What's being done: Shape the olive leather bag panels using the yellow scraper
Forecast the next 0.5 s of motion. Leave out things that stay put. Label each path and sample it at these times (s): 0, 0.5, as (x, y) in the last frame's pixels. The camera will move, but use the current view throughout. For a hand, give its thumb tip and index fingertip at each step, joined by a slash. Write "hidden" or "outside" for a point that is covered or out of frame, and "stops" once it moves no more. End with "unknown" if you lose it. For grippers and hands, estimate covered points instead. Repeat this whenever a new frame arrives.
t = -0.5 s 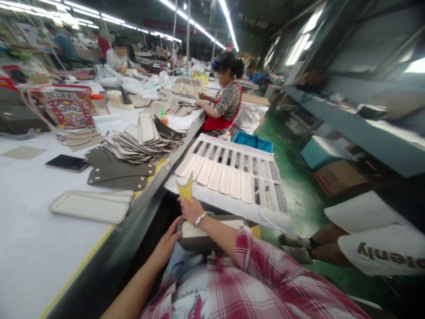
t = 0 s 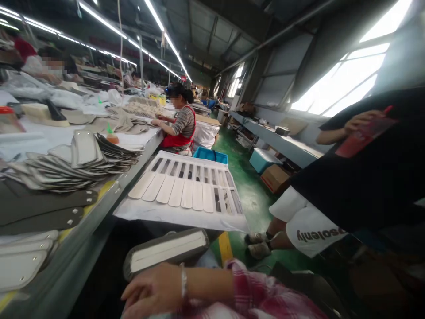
right hand: (143, 297)/(140, 292) (205, 229)/(199, 229)

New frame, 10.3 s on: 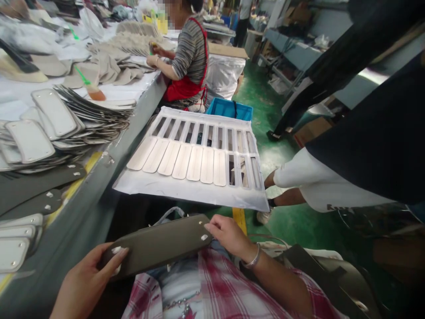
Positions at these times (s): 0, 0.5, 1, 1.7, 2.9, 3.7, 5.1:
olive leather base panel with metal studs: (160, 245) (158, 244) (154, 244) (149, 248) (151, 245) (168, 244) (135, 253)
left hand: (123, 249)/(116, 250) (101, 255)/(99, 249) (98, 255)/(99, 246) (199, 250)/(197, 216) (197, 247)/(198, 217) (142, 253)/(141, 236) (110, 259)/(112, 229)
right hand: (206, 224)/(210, 232) (198, 224)/(207, 232) (194, 225)/(202, 233) (203, 226)/(209, 232) (205, 228)/(210, 231) (198, 226)/(204, 208) (156, 265)/(156, 217)

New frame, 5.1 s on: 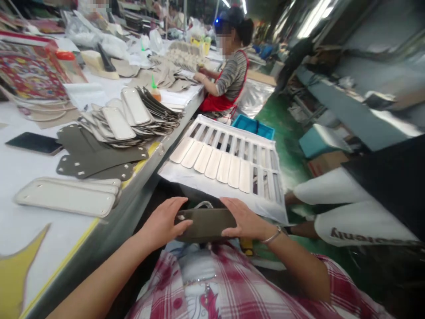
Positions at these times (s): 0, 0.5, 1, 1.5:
olive leather base panel with metal studs: (206, 223) (215, 223) (222, 224) hidden
left hand: (191, 222)/(191, 201) (213, 236)/(211, 211) (220, 231)/(216, 212) (211, 209)/(213, 194)
right hand: (221, 236)/(218, 201) (225, 240)/(220, 208) (224, 217)/(221, 213) (221, 207)/(222, 192)

